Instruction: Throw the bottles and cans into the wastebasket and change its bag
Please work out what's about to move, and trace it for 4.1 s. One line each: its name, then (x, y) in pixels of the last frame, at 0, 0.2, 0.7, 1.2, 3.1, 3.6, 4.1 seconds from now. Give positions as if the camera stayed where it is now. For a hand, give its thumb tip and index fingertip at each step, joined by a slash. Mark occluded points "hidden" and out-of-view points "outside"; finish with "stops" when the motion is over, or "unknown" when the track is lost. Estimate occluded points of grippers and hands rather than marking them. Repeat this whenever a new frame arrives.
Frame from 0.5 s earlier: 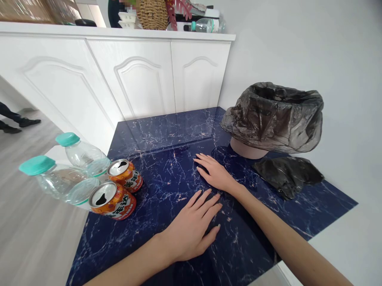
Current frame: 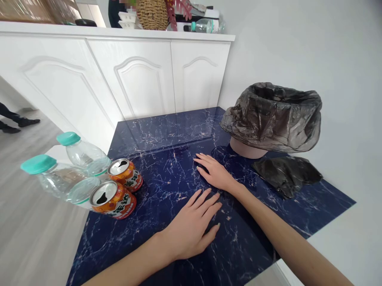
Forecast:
mauve plastic wastebasket: (262, 129) (262, 129) (256, 130) (244, 132) (234, 183) stops
black translucent trash bag: (273, 117) (273, 117) (259, 116) (249, 118) (218, 174) stops
clear bottle with teal cap: (70, 185) (70, 185) (70, 185) (70, 185) (70, 185) (114, 157) (175, 119)
left hand: (219, 228)/(223, 207) (219, 229)/(223, 208) (217, 228)/(224, 207) (217, 228)/(224, 207) (59, 173)/(49, 150) unknown
right hand: (198, 168)/(192, 160) (200, 166)/(193, 161) (258, 108)/(251, 100) (255, 112)/(256, 112) (248, 198)/(247, 178) stops

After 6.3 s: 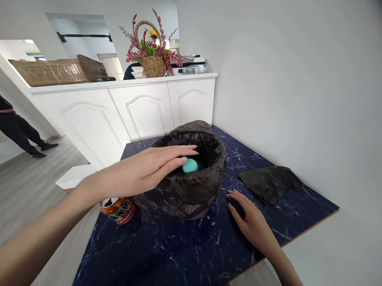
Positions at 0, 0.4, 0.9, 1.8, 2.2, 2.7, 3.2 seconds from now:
orange drink can: (129, 186) (129, 186) (128, 185) (179, 161) stops
orange drink can: (119, 210) (119, 210) (119, 210) (119, 210) (119, 210) (114, 203) hidden
left hand: (185, 161)/(199, 151) (123, 139)/(127, 132) (138, 181)/(132, 167) (164, 159)/(163, 131) (131, 172)/(124, 155) (126, 195)/(120, 184) (123, 137)/(120, 129)

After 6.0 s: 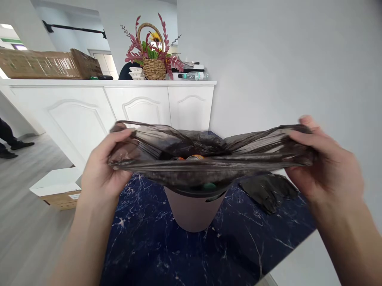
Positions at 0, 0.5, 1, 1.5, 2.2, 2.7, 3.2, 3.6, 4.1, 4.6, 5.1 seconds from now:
black translucent trash bag: (200, 161) (197, 166) (197, 166) (197, 169) (197, 169) (194, 168) (194, 156) (189, 159) (175, 162) (166, 162) (182, 160)
left hand: (135, 132)/(123, 136) (129, 142)/(116, 123) (120, 139)/(117, 126) (154, 143)/(150, 139) (115, 128)/(122, 145) (151, 174)/(155, 161) (153, 136)/(168, 131) (138, 129)/(146, 127) (140, 132)/(148, 138) unknown
right hand: (285, 137)/(302, 124) (266, 176)/(267, 179) (283, 159)/(279, 165) (259, 155)/(254, 153) (276, 151)/(265, 164) (242, 192)/(231, 170) (250, 128)/(227, 129) (242, 114)/(248, 124) (161, 177)/(165, 149) (164, 170)/(175, 176) (179, 155)/(184, 160)

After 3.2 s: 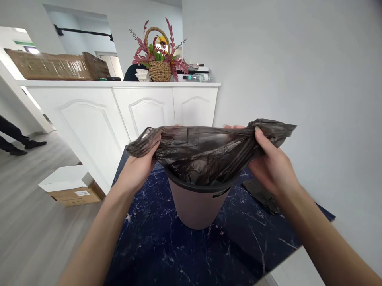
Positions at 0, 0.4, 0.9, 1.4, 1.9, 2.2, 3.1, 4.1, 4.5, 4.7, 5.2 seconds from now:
black translucent trash bag: (202, 153) (198, 155) (185, 157) (176, 158) (190, 155) (193, 158) (195, 157) (232, 93) hidden hidden outside
left hand: (164, 133)/(177, 129) (151, 127)/(158, 125) (154, 129)/(160, 135) unknown
right hand: (255, 127)/(233, 128) (248, 113)/(253, 123) (173, 170)/(175, 145) (173, 165)/(185, 170) (188, 151)/(193, 155) (187, 145)/(187, 155) (205, 103)/(205, 122) unknown

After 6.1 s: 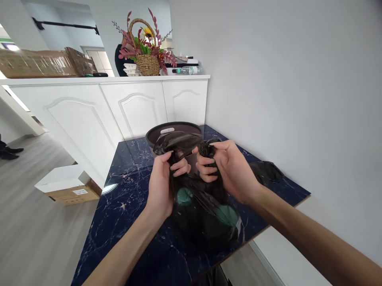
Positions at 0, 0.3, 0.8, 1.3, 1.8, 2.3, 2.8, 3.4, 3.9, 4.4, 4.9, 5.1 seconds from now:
black translucent trash bag: (203, 208) (204, 208) (202, 206) (196, 219) (188, 244) (193, 223) (202, 218) (205, 215) (205, 212) (205, 219) (207, 218) (208, 223)
left hand: (177, 150)/(175, 164) (206, 164)/(199, 161) (192, 151)/(187, 172) (180, 161)/(188, 145) (167, 195)/(194, 191) (192, 184)/(150, 152) (199, 185)/(176, 149) (195, 182)/(202, 183) (190, 175)/(201, 175) (189, 175)/(189, 180) (190, 171)/(189, 185) (198, 173)/(200, 185)
right hand: (207, 144)/(199, 153) (196, 168)/(207, 179) (205, 154)/(204, 171) (179, 190)/(185, 177) (164, 215)/(163, 213) (174, 148)/(171, 150) (176, 158)/(173, 154) (196, 155)/(191, 159) (199, 157)/(200, 163) (201, 180)/(202, 187) (224, 175)/(210, 172) (219, 169)/(217, 174)

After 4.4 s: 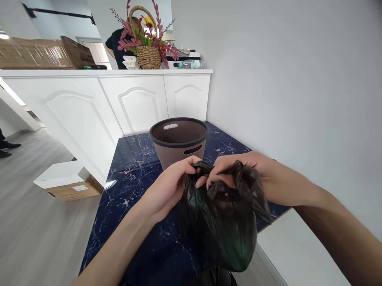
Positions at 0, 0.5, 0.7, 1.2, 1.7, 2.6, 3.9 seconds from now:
black translucent trash bag: (218, 218) (218, 216) (221, 221) (219, 230) (219, 234) (217, 211) (254, 129)
left hand: (198, 172)/(199, 177) (199, 168)/(199, 182) (209, 169)/(211, 182) (212, 163)/(215, 177) (197, 152)/(207, 163) (195, 151)/(202, 168) (152, 130)/(161, 141)
right hand: (214, 177)/(214, 184) (233, 171)/(219, 169) (229, 166)/(228, 171) (227, 169)/(214, 174) (236, 192)/(214, 192) (254, 185)/(249, 161) (266, 109)/(263, 113)

